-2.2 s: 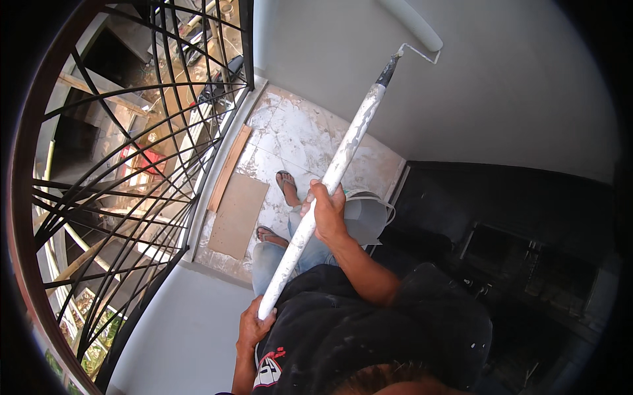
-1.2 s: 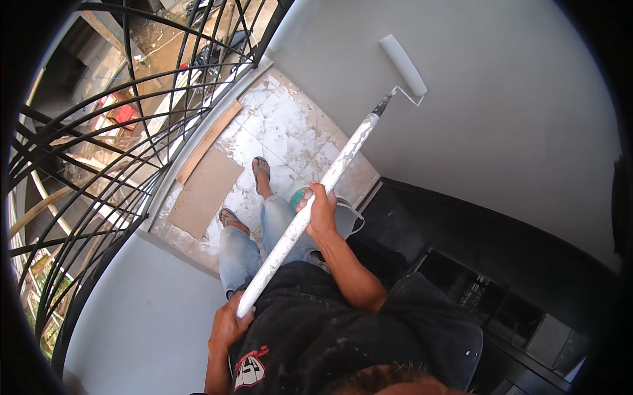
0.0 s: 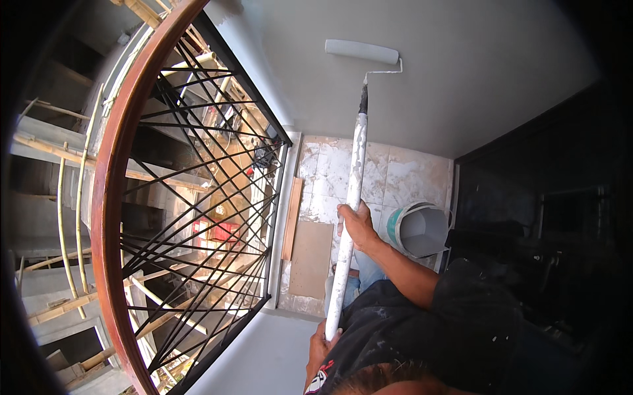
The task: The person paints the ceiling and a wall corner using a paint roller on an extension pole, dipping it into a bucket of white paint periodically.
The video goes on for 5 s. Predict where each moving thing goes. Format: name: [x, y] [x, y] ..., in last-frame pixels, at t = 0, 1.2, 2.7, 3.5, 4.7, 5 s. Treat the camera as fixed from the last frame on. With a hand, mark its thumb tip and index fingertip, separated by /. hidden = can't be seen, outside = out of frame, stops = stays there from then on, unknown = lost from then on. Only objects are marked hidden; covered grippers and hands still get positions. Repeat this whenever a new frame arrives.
paint roller on white extension pole: [356, 178] [343, 163] [339, 170] [325, 166] [303, 168] [298, 168]
left hand: [340, 331]/[332, 320] [330, 324]/[323, 313] [341, 233]/[332, 233] [332, 224]/[324, 225] [297, 259]/[289, 253] [294, 264]/[284, 259]
right hand: [340, 205]/[344, 205] [323, 194]/[330, 191] [336, 182]/[336, 186] [322, 178]/[324, 181] [299, 178]/[301, 182] [295, 181]/[297, 185]

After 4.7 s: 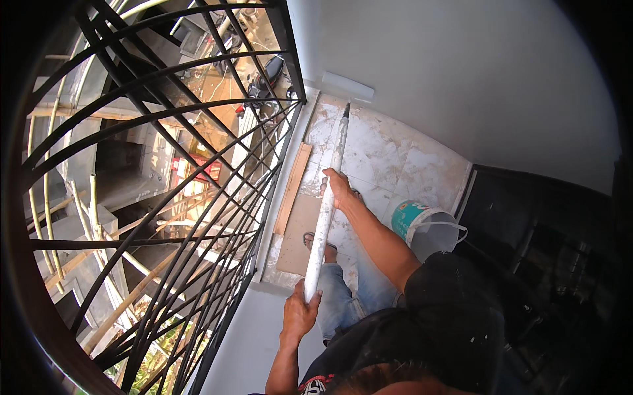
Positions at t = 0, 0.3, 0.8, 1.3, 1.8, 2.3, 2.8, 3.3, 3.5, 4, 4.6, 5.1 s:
paint roller on white extension pole: [335, 166] [330, 166] [325, 158] [327, 157] [319, 186] [301, 184] [314, 190] [312, 179] [310, 184] [313, 182] [327, 186] [335, 194]
left hand: [319, 292]/[307, 281] [316, 302]/[302, 289] [318, 274]/[304, 265] [318, 271]/[308, 263] [291, 342]/[281, 328] [273, 312]/[265, 297] [272, 346]/[266, 332] [272, 333]/[266, 319] [271, 331]/[263, 320] [271, 332]/[261, 320] [278, 334]/[269, 323] [285, 337]/[275, 325]
right hand: [323, 171]/[325, 176] [318, 175]/[320, 179] [314, 168]/[315, 172] [317, 168]/[318, 172] [304, 202]/[305, 203] [292, 182]/[296, 184] [286, 225]/[292, 215] [275, 222]/[285, 213] [278, 217]/[288, 211] [275, 223]/[286, 212] [285, 233]/[293, 219] [291, 238]/[303, 225]

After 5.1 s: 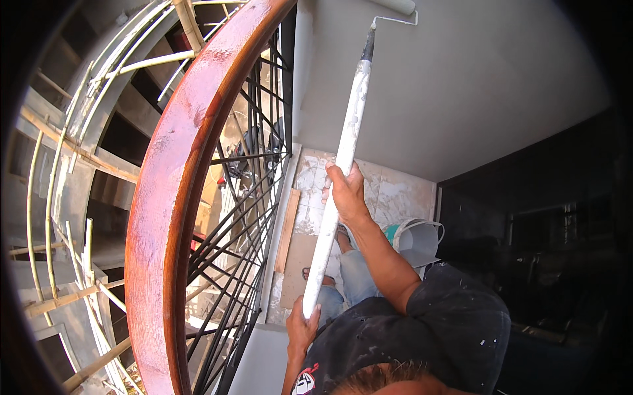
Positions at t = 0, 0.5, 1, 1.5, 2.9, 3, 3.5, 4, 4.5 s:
paint roller on white extension pole: [347, 146] [330, 166] [325, 174] [321, 175] [318, 182] [318, 179] [314, 173] [312, 175] [320, 188]
left hand: [318, 306]/[307, 296] [310, 320]/[298, 311] [304, 318]/[292, 309] [302, 318]/[290, 310] [309, 299]/[296, 297] [312, 289]/[297, 286] [314, 248]/[302, 249] [311, 241]/[300, 241] [321, 289]/[307, 288]
right hand: [330, 164]/[332, 165] [314, 185]/[318, 186] [310, 191]/[313, 191] [307, 191]/[310, 190] [307, 192]/[308, 196] [308, 190]/[308, 196] [306, 183]/[306, 188] [304, 183]/[304, 189] [312, 197]/[311, 200]

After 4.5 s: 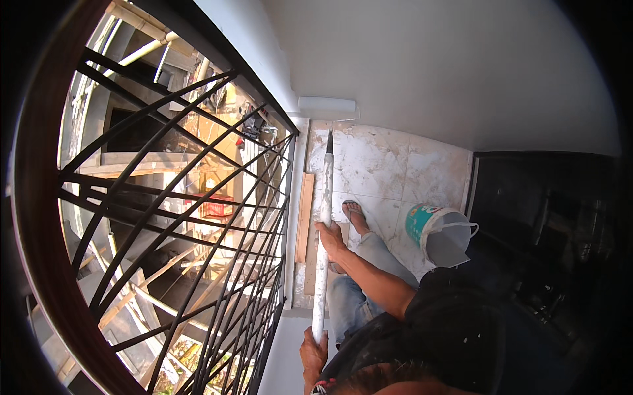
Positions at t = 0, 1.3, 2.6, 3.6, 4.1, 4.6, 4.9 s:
paint roller on white extension pole: [325, 209] [439, 257] [387, 209] [395, 227] [384, 237] [449, 197] [501, 175]
left hand: [326, 333]/[313, 329] [373, 355]/[363, 348] [388, 314]/[377, 312] [406, 344]/[392, 342] [402, 353]/[390, 351] [425, 274]/[400, 246] [508, 237]/[484, 188]
right hand: [316, 222]/[316, 223] [419, 302]/[420, 291] [380, 221]/[382, 224] [386, 244]/[388, 248] [383, 288]/[385, 283] [436, 252]/[444, 243] [473, 240]/[482, 228]

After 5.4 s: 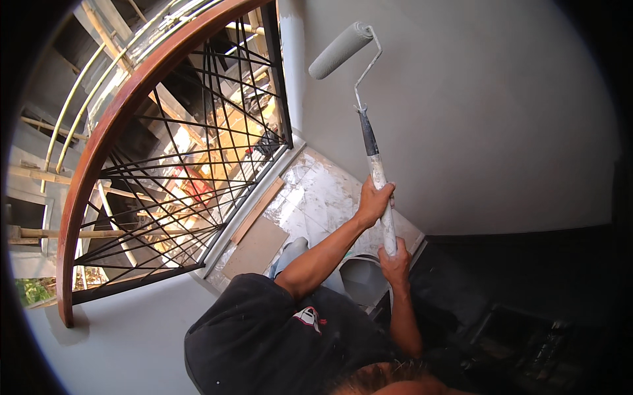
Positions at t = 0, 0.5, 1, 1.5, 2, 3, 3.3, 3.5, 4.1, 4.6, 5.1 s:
paint roller on white extension pole: [377, 170] [376, 140] [367, 109] [358, 94] [361, 98] [367, 101] [359, 90] [368, 97] [356, 93] [372, 127] [355, 94]
left hand: [394, 184]/[386, 182] [384, 132]/[379, 133] [371, 96]/[368, 100] [361, 82]/[360, 86] [364, 84]/[364, 89] [369, 86]/[367, 90] [361, 75]/[361, 81] [367, 80]/[367, 86] [358, 76]/[358, 82] [375, 109]/[373, 114] [356, 79]/[355, 85]
right hand: [382, 246]/[391, 239] [424, 246]/[436, 236] [421, 204]/[434, 193] [422, 181]/[435, 171] [424, 185]/[437, 173] [423, 195]/[436, 183] [421, 180]/[434, 168] [423, 185]/[436, 172] [419, 177]/[430, 164] [423, 220]/[436, 207] [421, 174]/[432, 164]

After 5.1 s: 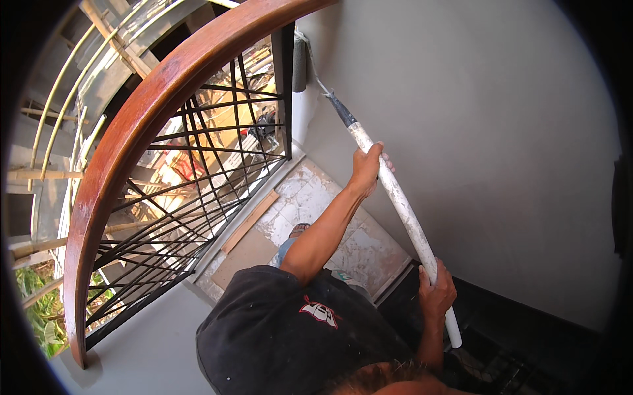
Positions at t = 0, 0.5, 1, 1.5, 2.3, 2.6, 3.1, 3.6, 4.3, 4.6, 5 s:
paint roller on white extension pole: [379, 165] [382, 169] [384, 168] [379, 158] [383, 164] [383, 158] [399, 195] [371, 205] [360, 175] [368, 184] [369, 186]
left hand: [383, 145]/[381, 150] [386, 146]/[385, 153] [388, 148]/[386, 155] [383, 138]/[382, 145] [388, 143]/[387, 149] [386, 137]/[385, 143] [404, 177]/[401, 182] [378, 192]/[375, 193] [362, 157]/[362, 163] [371, 167]/[370, 172] [370, 167]/[369, 173]
right hand: [425, 271]/[438, 262] [425, 273]/[440, 263] [426, 275]/[441, 264] [426, 270]/[442, 258] [425, 276]/[440, 265] [426, 271]/[442, 260] [425, 296]/[439, 287] [399, 299]/[409, 291] [401, 268]/[413, 256] [405, 275]/[417, 265] [406, 275]/[418, 264]

